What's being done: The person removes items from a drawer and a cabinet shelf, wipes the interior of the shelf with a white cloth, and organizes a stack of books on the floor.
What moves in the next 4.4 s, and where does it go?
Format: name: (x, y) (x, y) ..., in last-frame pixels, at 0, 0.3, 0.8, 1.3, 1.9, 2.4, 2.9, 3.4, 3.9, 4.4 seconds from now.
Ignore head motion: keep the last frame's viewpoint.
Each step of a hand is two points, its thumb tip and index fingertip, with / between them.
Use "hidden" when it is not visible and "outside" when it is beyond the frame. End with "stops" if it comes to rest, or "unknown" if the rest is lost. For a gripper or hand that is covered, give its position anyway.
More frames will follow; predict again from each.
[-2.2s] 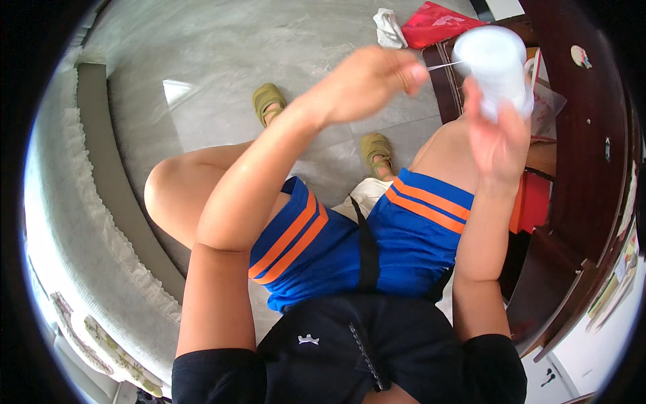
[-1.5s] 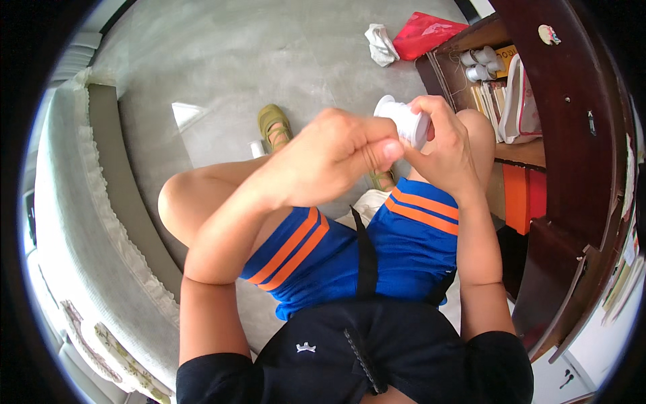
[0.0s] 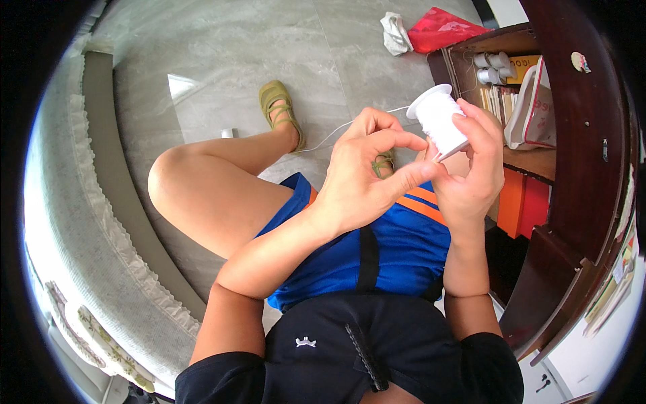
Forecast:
white cord spool: (440, 121) (431, 129) (430, 128) (454, 155) (470, 114) (432, 141) (405, 205) (408, 156) (394, 181) (397, 139)
left hand: (424, 164)/(417, 152) (417, 159)/(406, 143) (402, 129)/(388, 98) (393, 105)/(394, 110) (421, 73)/(407, 83) (418, 32)/(401, 49) (399, 202)/(387, 207) (371, 232)/(359, 235) (359, 153)/(359, 158) (371, 199)/(364, 204)
right hand: (431, 139)/(462, 111) (423, 146)/(451, 113) (440, 133)/(445, 111) (461, 175)/(475, 137) (480, 132)/(488, 88) (443, 137)/(453, 97) (413, 215)/(423, 190) (407, 180)/(421, 153) (384, 214)/(408, 164) (395, 152)/(401, 120)

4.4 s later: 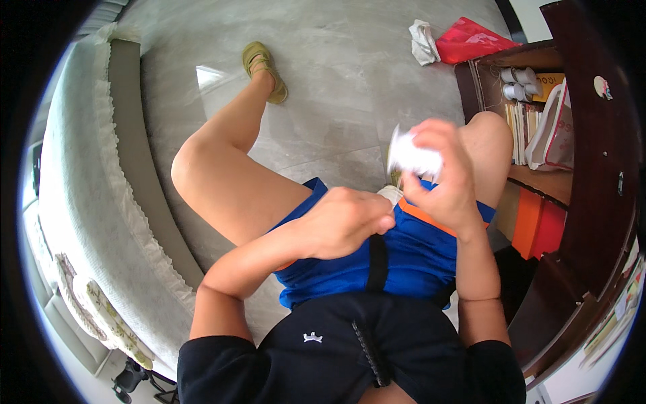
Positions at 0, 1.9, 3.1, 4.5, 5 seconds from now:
white cord spool: (415, 155) (465, 165) (439, 143) (413, 215) (449, 157)
left hand: (384, 211)/(377, 216) (432, 201)/(417, 202) (391, 175)/(386, 176) (399, 130)/(393, 139) (424, 160)/(409, 163)
right hand: (413, 167)/(420, 137) (456, 192)/(469, 164) (430, 159)/(444, 127) (423, 218)/(436, 184) (441, 179)/(458, 146)

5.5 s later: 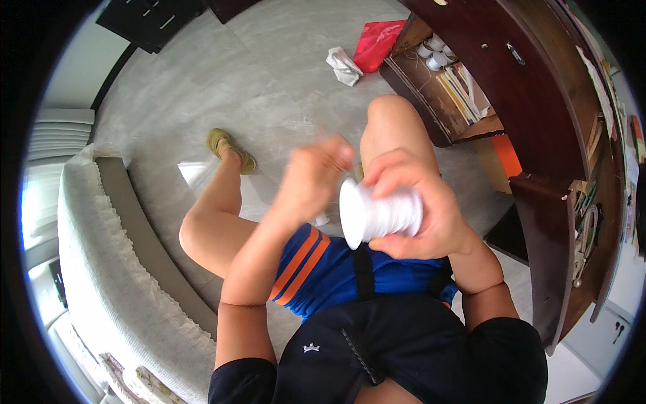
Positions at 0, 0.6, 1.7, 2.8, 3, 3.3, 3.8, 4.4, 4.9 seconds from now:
white cord spool: (380, 213) (406, 195) (452, 181) (579, 193) (573, 185) (573, 196) stops
left hand: (348, 160)/(345, 163) (364, 172)/(356, 180) (401, 213)/(395, 210) (477, 269)/(476, 266) (447, 248)/(447, 248) (411, 226)/(413, 226) (411, 226)/(414, 224) (394, 114)/(397, 107) (329, 86)/(331, 83)
right hand: (380, 229)/(381, 184) (410, 209)/(408, 178) (432, 211)/(455, 170) (568, 196)/(582, 175) (557, 186)/(578, 174) (570, 208)/(588, 195) (555, 210)/(556, 218) (445, 113)/(446, 109) (426, 56)/(445, 49)

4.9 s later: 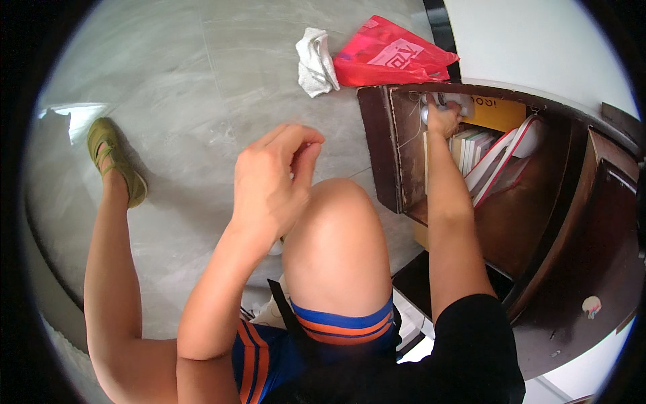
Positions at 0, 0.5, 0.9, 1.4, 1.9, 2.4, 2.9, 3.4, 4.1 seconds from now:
white cord spool: hidden hidden (456, 101) (488, 377) outside outside (486, 362) stops
white cord spool: hidden hidden hidden (450, 391) outside outside (479, 364) (494, 348) (494, 348)
left hand: (313, 142)/(318, 136) (307, 138)/(312, 132) (321, 146)/(326, 137) (485, 366)/(491, 332) outside (529, 394)/(527, 390) (509, 382)/(513, 375) (515, 401)/(522, 395) outside/(482, 403)
right hand: (428, 96)/(452, 100) (457, 94)/(476, 94) (455, 99)/(472, 97) (495, 390)/(520, 339) outside outside/(543, 402) (479, 366)/(494, 362) (509, 348)/(513, 346) (517, 327)/(520, 320)

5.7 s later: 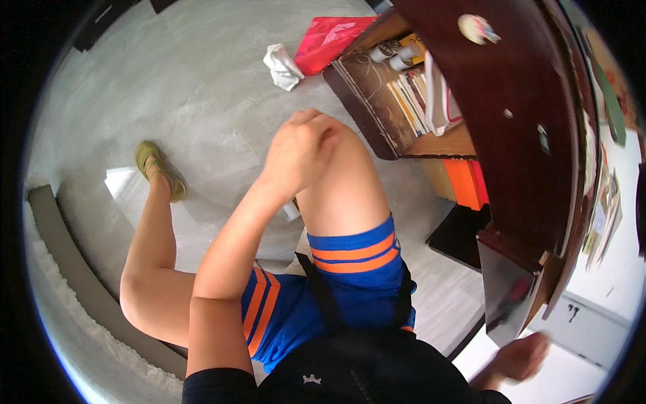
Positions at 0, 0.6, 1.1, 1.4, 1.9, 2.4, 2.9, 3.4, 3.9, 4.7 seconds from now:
white cord spool: hidden hidden (366, 69) (330, 107) (480, 328) (505, 338) (556, 263) (548, 237) hidden hidden
left hand: (339, 135)/(341, 125) (332, 132)/(328, 118) (340, 111)/(329, 78) (342, 182)/(350, 93) (397, 246)/(393, 243) (461, 338)/(462, 336) (465, 310)/(468, 311) (431, 291)/(434, 291) (412, 226)/(398, 225) (358, 140)/(353, 136)
right hand: (536, 318)/(529, 301) (413, 48)/(426, 45) (404, 60)/(391, 59) (420, 123)/(380, 96) (478, 286)/(477, 256) (479, 342)/(505, 346) (534, 253)/(550, 241) (541, 227)/(542, 214) (429, 277)/(430, 274) (378, 61)/(391, 51)

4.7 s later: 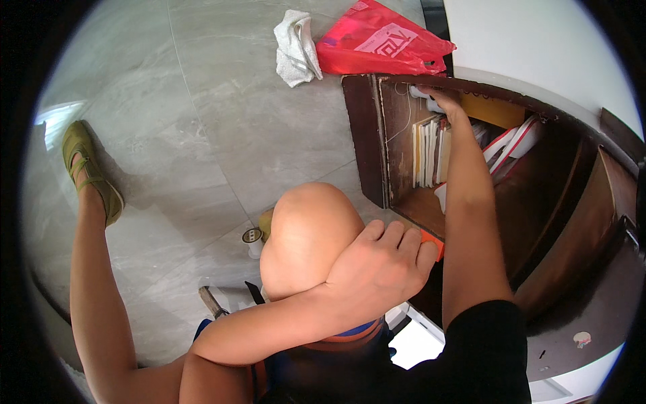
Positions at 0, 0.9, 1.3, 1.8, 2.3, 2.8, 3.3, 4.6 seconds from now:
white cord spool: (436, 104) (477, 248) (492, 391) outside (466, 402) (433, 394) outside (508, 399)
white cord spool: (419, 92) (441, 300) outside outside outside outside outside (526, 380)
left hand: (406, 256)/(406, 257) (430, 270)/(444, 222) outside/(444, 387) outside outside/(467, 400) outside outside (512, 391)/(533, 372)
right hand: (417, 85)/(431, 76) (463, 274)/(513, 257) (472, 403)/(507, 403) outside outside/(488, 395) (432, 403)/(456, 391) outside (508, 403)/(524, 396)

